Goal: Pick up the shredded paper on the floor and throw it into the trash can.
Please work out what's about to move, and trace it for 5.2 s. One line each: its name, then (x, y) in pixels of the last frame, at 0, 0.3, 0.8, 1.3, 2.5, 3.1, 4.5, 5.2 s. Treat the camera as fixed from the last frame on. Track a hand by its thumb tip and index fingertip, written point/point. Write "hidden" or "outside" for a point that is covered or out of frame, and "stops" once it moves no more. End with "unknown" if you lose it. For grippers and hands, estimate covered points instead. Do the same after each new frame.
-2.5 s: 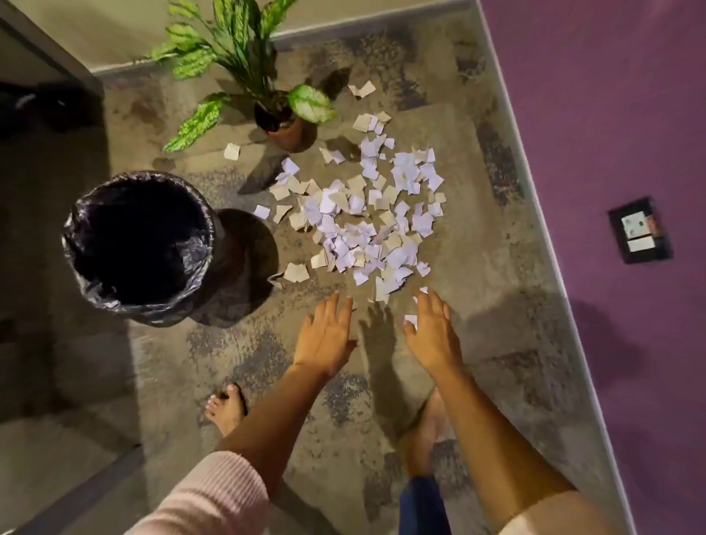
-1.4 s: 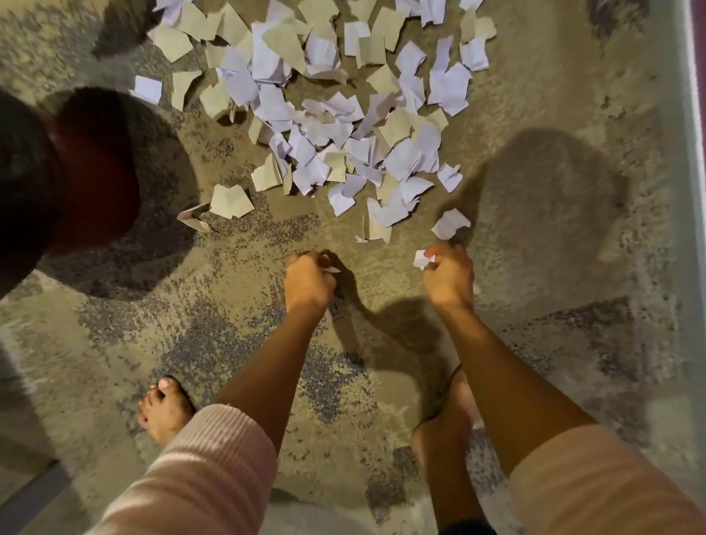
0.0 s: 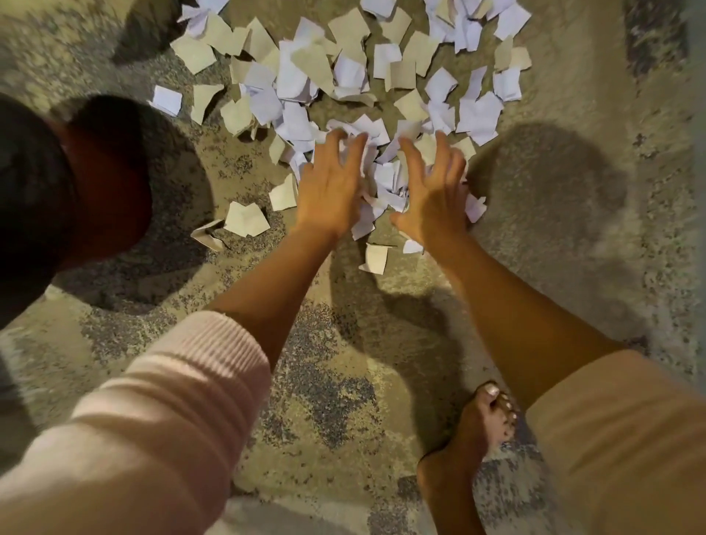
bunch of paper scraps: (381, 176) (372, 166) (377, 189) (343, 196) outside outside outside outside
few paper scraps: hidden hidden hidden hidden hidden hidden (266, 213) (293, 202)
left hand: (351, 197)/(358, 134) (357, 208)/(361, 134) (344, 204)/(355, 187) (286, 223)/(298, 198) outside outside (228, 263)/(196, 223) (270, 234)/(251, 196)
right hand: (396, 209)/(409, 140) (394, 208)/(390, 140) (422, 189)/(403, 184) (404, 195)/(387, 180) outside outside (289, 236)/(279, 205) (321, 215)/(275, 185)

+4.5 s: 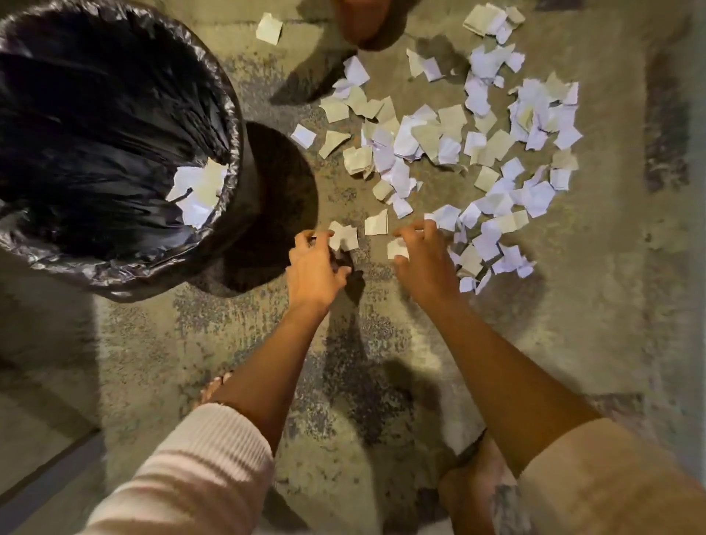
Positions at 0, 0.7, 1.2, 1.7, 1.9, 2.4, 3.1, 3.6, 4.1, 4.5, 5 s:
beige paper scraps: (343, 236) (348, 232) (355, 242) (356, 248) (357, 247) (304, 228) (35, 167) hidden hidden hidden hidden
few paper scraps: (388, 236) (384, 231) (392, 249) (410, 257) (405, 254) (354, 217) (142, 171) hidden hidden hidden hidden
left hand: (347, 268)/(328, 233) (361, 252)/(352, 220) (344, 243)/(345, 240) (351, 254)/(348, 250) (351, 254)/(347, 248) (310, 233)/(308, 231) (101, 195)/(98, 182) (156, 219)/(150, 183) (356, 264)/(352, 234) (363, 272)/(349, 230) (350, 258)/(340, 234)
right hand: (403, 256)/(398, 232) (403, 245)/(373, 215) (407, 249)/(394, 245) (422, 261)/(409, 259) (415, 258)/(405, 252) (363, 219)/(345, 214) (159, 169)/(132, 147) (211, 173)/(180, 133) (415, 261)/(404, 235) (440, 290)/(452, 259) (452, 291)/(468, 258)

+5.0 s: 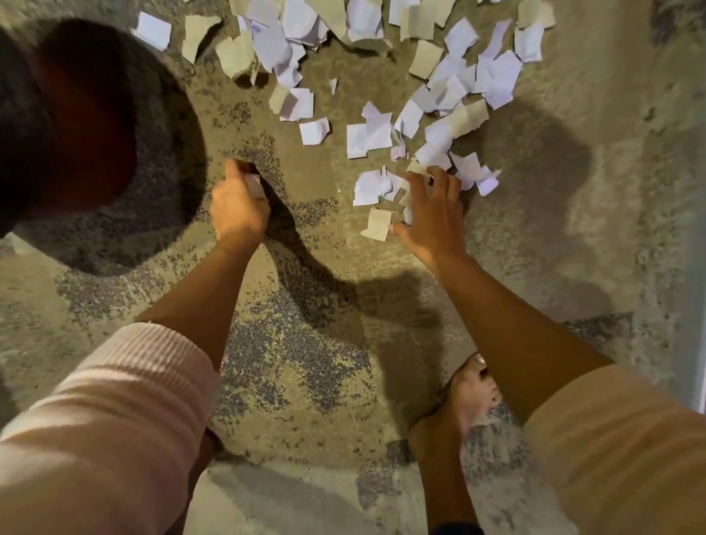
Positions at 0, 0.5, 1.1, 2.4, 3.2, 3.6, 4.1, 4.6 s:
small handful of paper scraps: (254, 185) (246, 183) (323, 221) (360, 213) outside outside outside hidden
handful of paper scraps: (436, 182) (444, 184) (443, 187) (443, 200) outside outside outside hidden
left hand: (257, 202)/(238, 172) (261, 195)/(226, 167) (323, 213)/(319, 198) (346, 217)/(362, 200) outside outside outside outside
right hand: (394, 225)/(410, 179) (413, 216)/(434, 168) (415, 212)/(449, 145) (438, 212)/(432, 198) (10, 147)/outside outside outside outside

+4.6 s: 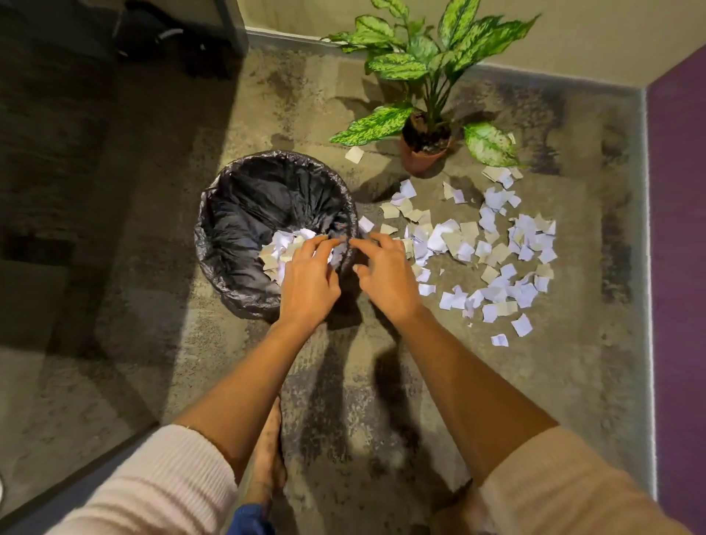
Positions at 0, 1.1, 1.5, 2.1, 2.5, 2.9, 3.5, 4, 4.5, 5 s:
bunch of paper scraps: (496, 293) (496, 293) (496, 293) (496, 293) (496, 293) (496, 293) (495, 298) (486, 311) (473, 296) (414, 251)
left hand: (328, 270)/(335, 240) (470, 304)/(471, 274) (443, 312)/(443, 303) (433, 320)/(428, 315) (450, 307)/(445, 302) (492, 325)/(470, 278) (483, 306)/(493, 279) (470, 306)/(474, 298) (449, 295)/(455, 285) (400, 253)/(402, 242)
right hand: (362, 264)/(355, 237) (526, 321)/(534, 298) (493, 322)/(492, 313) (475, 325)/(475, 322) (499, 308)/(497, 308) (510, 286)/(543, 274) (493, 312)/(496, 285) (509, 314)/(503, 304) (491, 297)/(490, 286) (423, 249)/(421, 236)

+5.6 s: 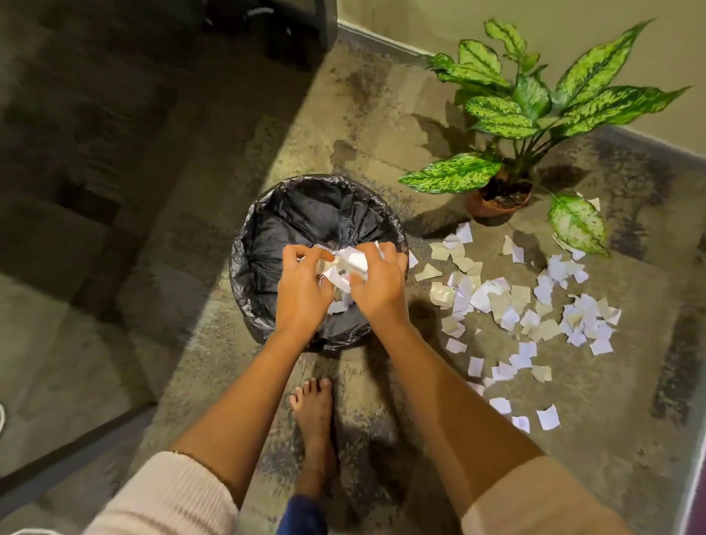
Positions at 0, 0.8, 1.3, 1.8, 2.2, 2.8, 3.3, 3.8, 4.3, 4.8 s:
bunch of paper scraps: (344, 267) (362, 275) hidden hidden hidden hidden hidden hidden hidden hidden
bunch of paper scraps: (491, 298) (491, 298) (491, 298) (491, 298) (479, 295) (466, 306) (477, 321) (494, 318) (479, 291) (387, 252)
left hand: (326, 278)/(331, 260) (347, 290)/(352, 283) (457, 321)/(464, 301) (474, 332)/(477, 290) (459, 327)/(461, 267) (452, 320)/(466, 296) (461, 322)/(460, 315) (454, 322)/(466, 307) (442, 306)/(454, 284) (360, 278)/(367, 255)
right hand: (356, 276)/(361, 253) (410, 291)/(409, 264) (493, 330)/(495, 308) (508, 341)/(526, 315) (487, 327)/(515, 287) (480, 321)/(479, 297) (499, 335)/(497, 312) (506, 341)/(513, 313) (497, 312)/(497, 277) (411, 275)/(402, 237)

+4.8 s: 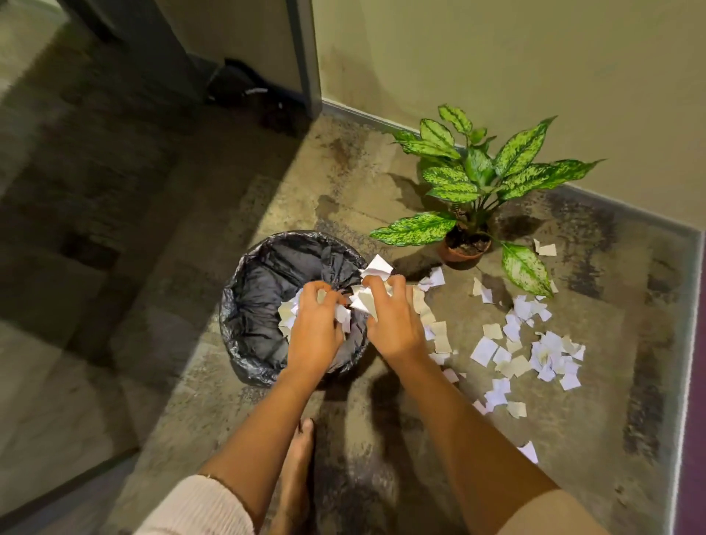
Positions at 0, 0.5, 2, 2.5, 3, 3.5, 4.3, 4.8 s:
bunch of paper scraps: (359, 298) (310, 309) hidden hidden hidden hidden hidden hidden
few white paper scraps: hidden hidden (501, 447) (501, 447) (463, 422) (458, 428) stops
bunch of paper scraps: (546, 355) (546, 355) (546, 355) (546, 355) (546, 355) (546, 355) (509, 367) (486, 395)
left hand: (334, 322)/(340, 301) (296, 332)/(296, 305) (504, 435)/(508, 398) (460, 453)/(480, 402) (454, 409)/(467, 396) (488, 378)/(498, 342) (481, 362)/(494, 348) (461, 384)/(469, 377)
right hand: (378, 318)/(369, 286) (325, 329)/(319, 289) (531, 433)/(542, 412) (487, 454)/(523, 423) (467, 433)/(497, 418) (521, 368)/(549, 353) (489, 387)/(507, 358) (489, 407)/(493, 391)

